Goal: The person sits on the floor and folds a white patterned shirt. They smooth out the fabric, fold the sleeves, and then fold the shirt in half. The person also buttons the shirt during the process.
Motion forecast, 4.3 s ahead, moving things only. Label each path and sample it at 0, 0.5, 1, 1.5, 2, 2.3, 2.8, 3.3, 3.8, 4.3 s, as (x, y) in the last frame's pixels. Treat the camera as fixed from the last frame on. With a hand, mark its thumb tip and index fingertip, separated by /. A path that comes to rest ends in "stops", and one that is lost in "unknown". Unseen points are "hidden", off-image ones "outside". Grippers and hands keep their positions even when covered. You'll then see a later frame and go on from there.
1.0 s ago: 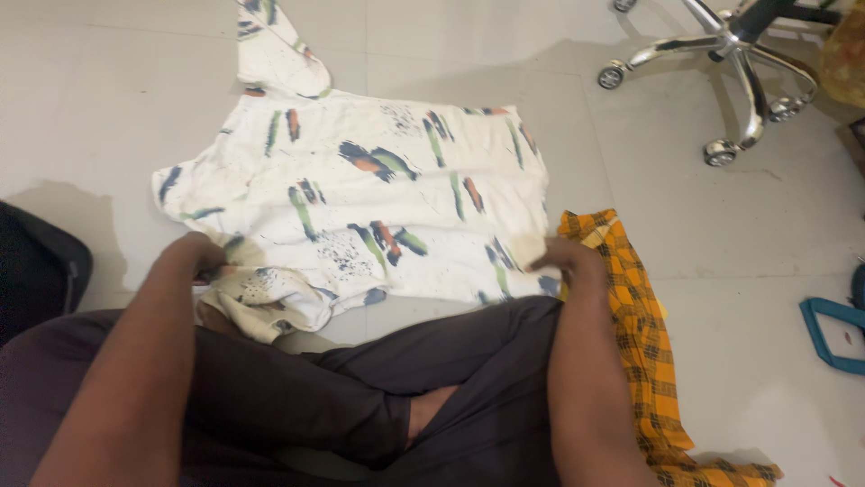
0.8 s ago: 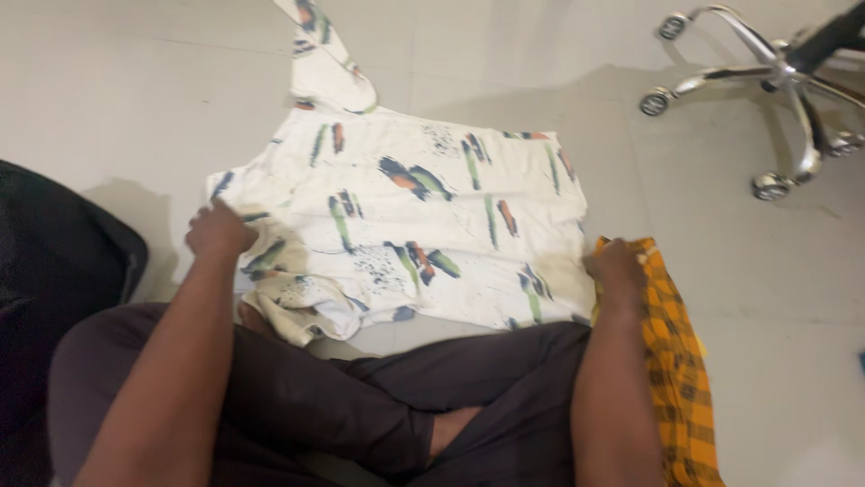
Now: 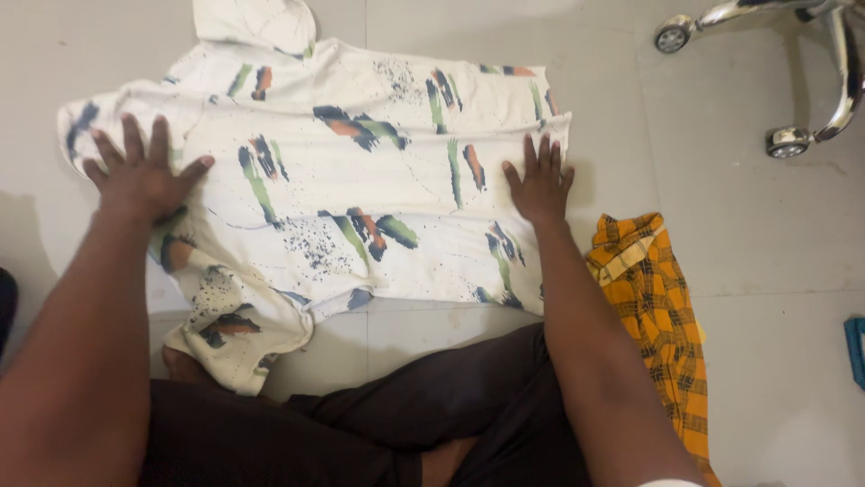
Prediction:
white patterned shirt: (338, 176) (332, 192) (332, 206) (329, 204) (335, 190) (349, 197) (352, 192) (347, 187) (355, 201) (347, 172)
left hand: (210, 161)/(158, 118) (338, 308)/(334, 288) (321, 319)/(329, 307) (343, 338)/(342, 312) (336, 315)/(343, 305) (342, 325)/(339, 315) (334, 313)/(344, 297) (242, 270)/(234, 250) (241, 227)/(201, 184) (268, 131)/(238, 91)
right hand: (506, 167)/(530, 138) (497, 313)/(501, 288) (538, 301)/(536, 289) (566, 250)/(558, 248) (554, 250)/(570, 258) (576, 246)/(581, 250) (585, 273)/(587, 253) (563, 265)/(576, 243) (495, 220)/(514, 190) (501, 156)/(519, 126)

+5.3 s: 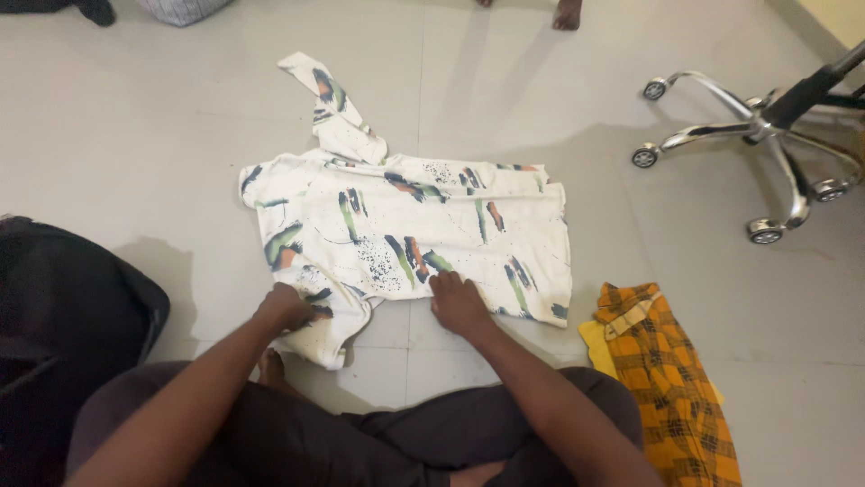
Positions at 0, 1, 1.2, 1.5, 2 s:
left hand: (322, 318)/(296, 296) (261, 228)/(257, 216) (264, 292)/(265, 292) (265, 311)/(242, 308) (286, 285)/(247, 269)
right hand: (432, 300)/(436, 279) (487, 275)/(480, 265) (511, 270)/(500, 262) (505, 312)/(497, 306) (499, 314)/(509, 310)

